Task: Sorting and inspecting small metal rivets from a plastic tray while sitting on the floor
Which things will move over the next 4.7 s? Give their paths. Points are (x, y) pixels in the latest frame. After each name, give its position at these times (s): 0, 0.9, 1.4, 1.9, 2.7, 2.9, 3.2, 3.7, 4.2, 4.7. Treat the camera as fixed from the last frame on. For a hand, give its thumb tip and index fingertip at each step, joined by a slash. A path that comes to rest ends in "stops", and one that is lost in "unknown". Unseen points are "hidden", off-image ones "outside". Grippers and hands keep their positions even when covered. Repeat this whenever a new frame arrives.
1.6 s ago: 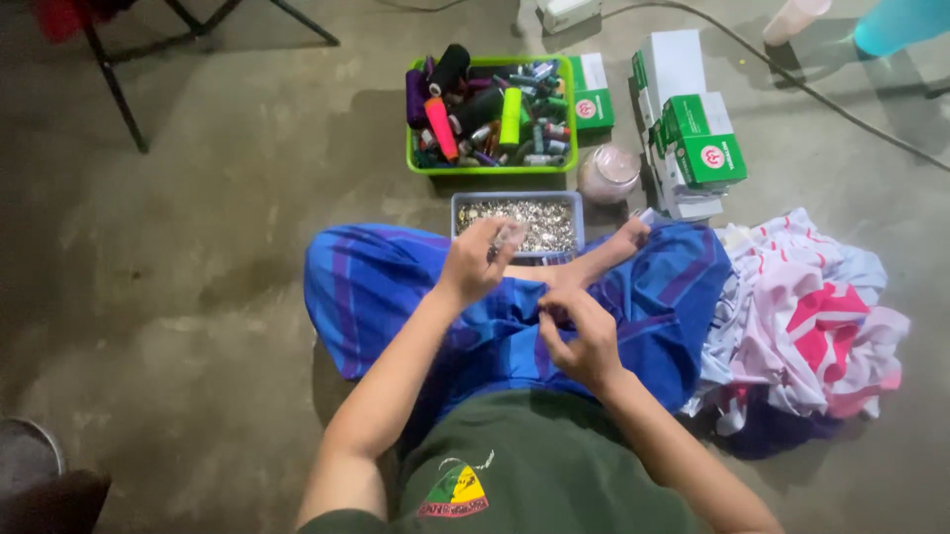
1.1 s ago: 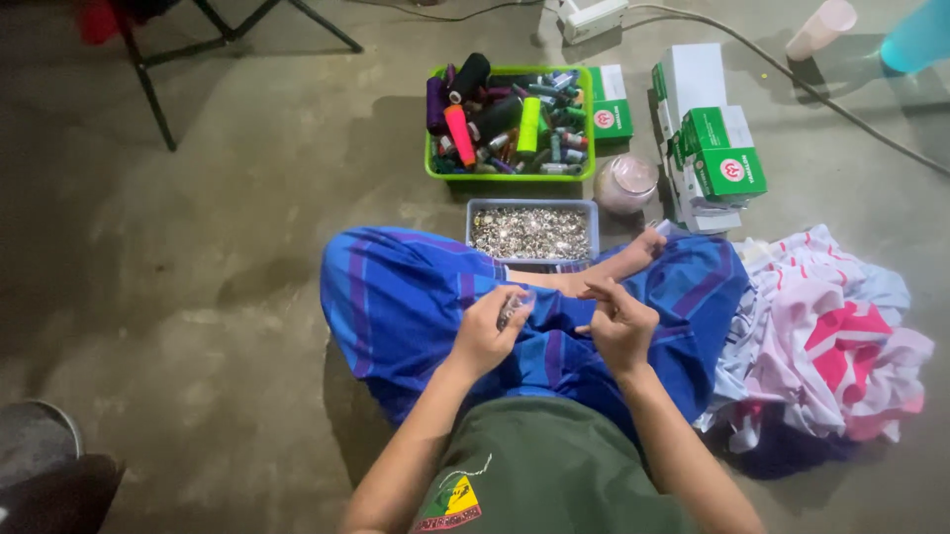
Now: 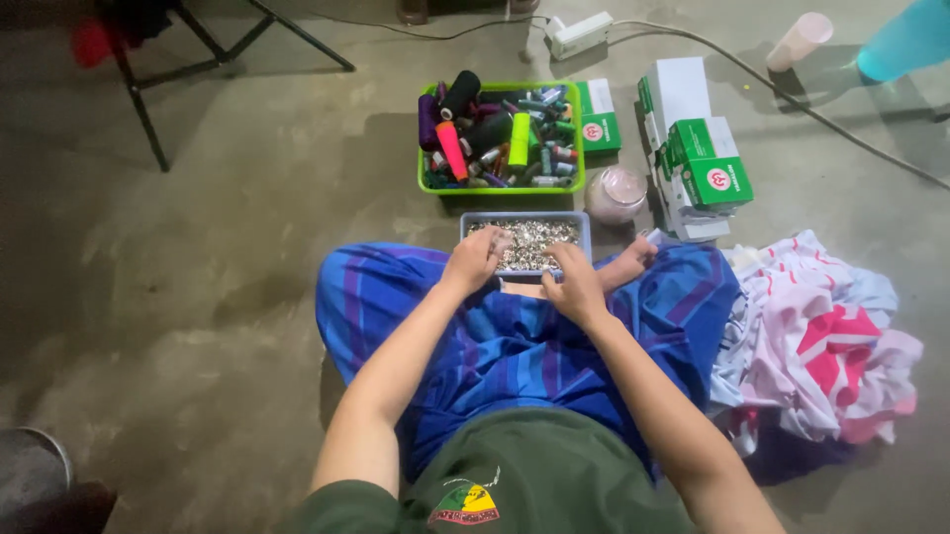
left hand: (504, 246)/(503, 233) (516, 267)/(508, 252) stops
right hand: (545, 272)/(542, 252) (536, 264)/(540, 259) (540, 253)/(538, 250) (541, 245)/(540, 240) (535, 243)/(536, 236) (540, 241)/(541, 234) (541, 239)/(543, 235) (542, 262)/(550, 255) (550, 265)/(548, 264) (546, 250)/(543, 244)

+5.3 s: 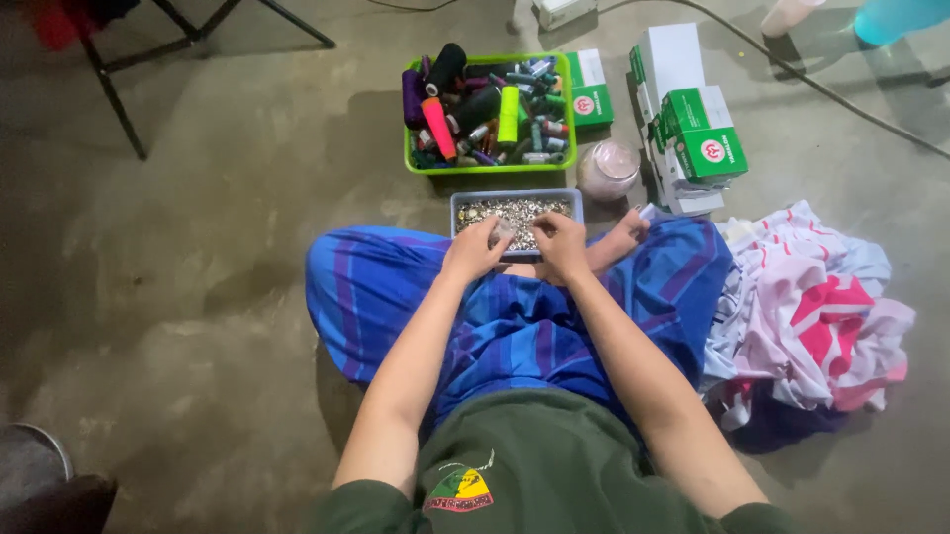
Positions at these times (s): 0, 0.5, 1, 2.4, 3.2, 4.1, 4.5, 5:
right hand: (531, 229)/(531, 222) (544, 208)/(549, 200) (539, 220)/(539, 205) (525, 239)/(524, 237) (528, 235)/(526, 231) (528, 219)/(533, 210) (525, 215)/(530, 209) (519, 220)/(521, 213)

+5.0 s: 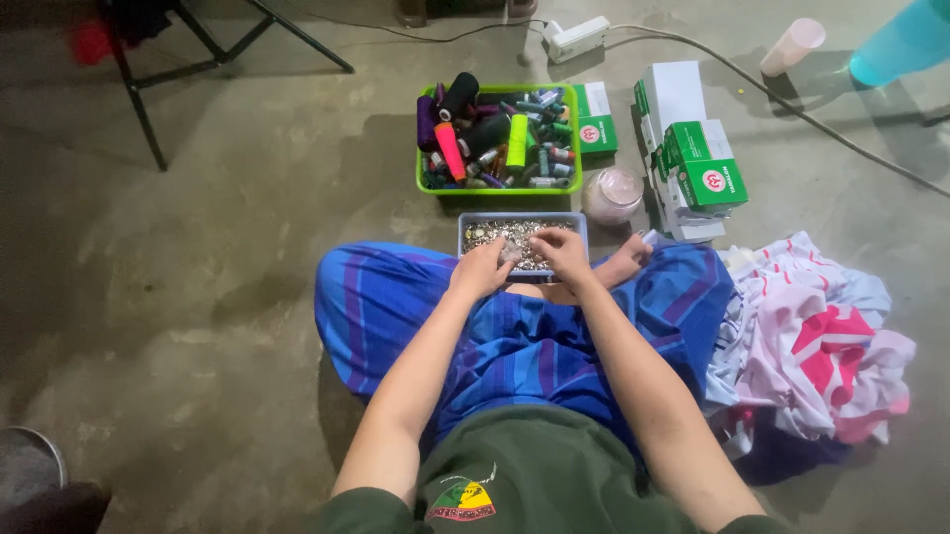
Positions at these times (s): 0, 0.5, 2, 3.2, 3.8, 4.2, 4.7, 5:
right hand: (526, 242)/(528, 235) (522, 247)/(525, 239) (555, 248)/(551, 226) (527, 271)/(530, 271) (524, 268)/(529, 269) (526, 271)/(532, 275) (543, 264)/(553, 255) (548, 260)/(551, 259)

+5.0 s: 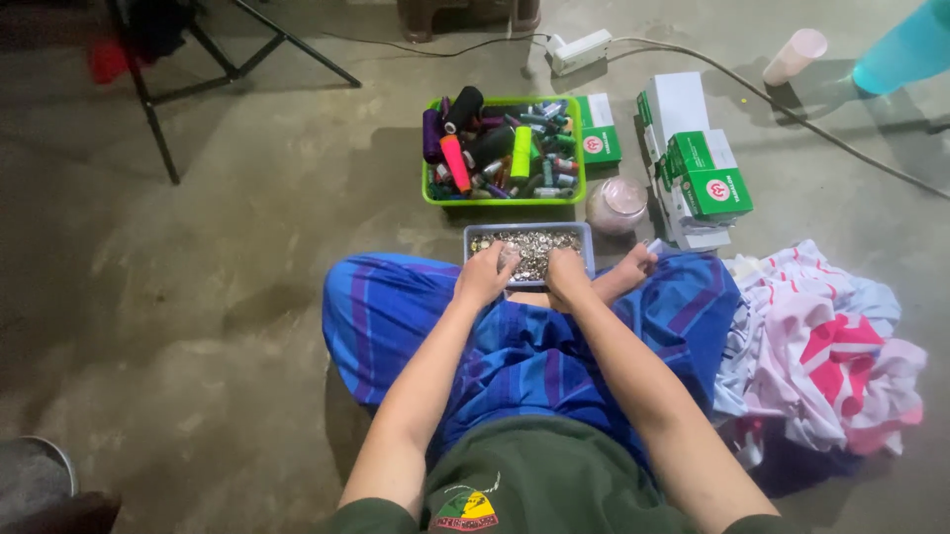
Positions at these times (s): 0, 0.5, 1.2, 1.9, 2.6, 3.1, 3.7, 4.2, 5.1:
small clear plastic bag of rivets: (508, 258) (507, 258) (507, 261) (516, 267) (522, 273) (521, 273) (512, 282) (505, 256) (498, 256)
left hand: (517, 262)/(507, 251) (517, 261)/(505, 254) (517, 263)/(507, 253) (521, 274)/(515, 259) (521, 284)/(521, 264) (524, 280)/(521, 266) (530, 280)/(525, 269) (517, 256)/(511, 248) (504, 260)/(496, 251)
right hand: (552, 267)/(555, 266) (543, 254)/(544, 250) (544, 251)/(541, 245) (537, 261)/(538, 247) (530, 264)/(537, 249) (528, 267)/(532, 253) (572, 274)/(605, 246) (562, 276)/(565, 262) (564, 265)/(565, 270)

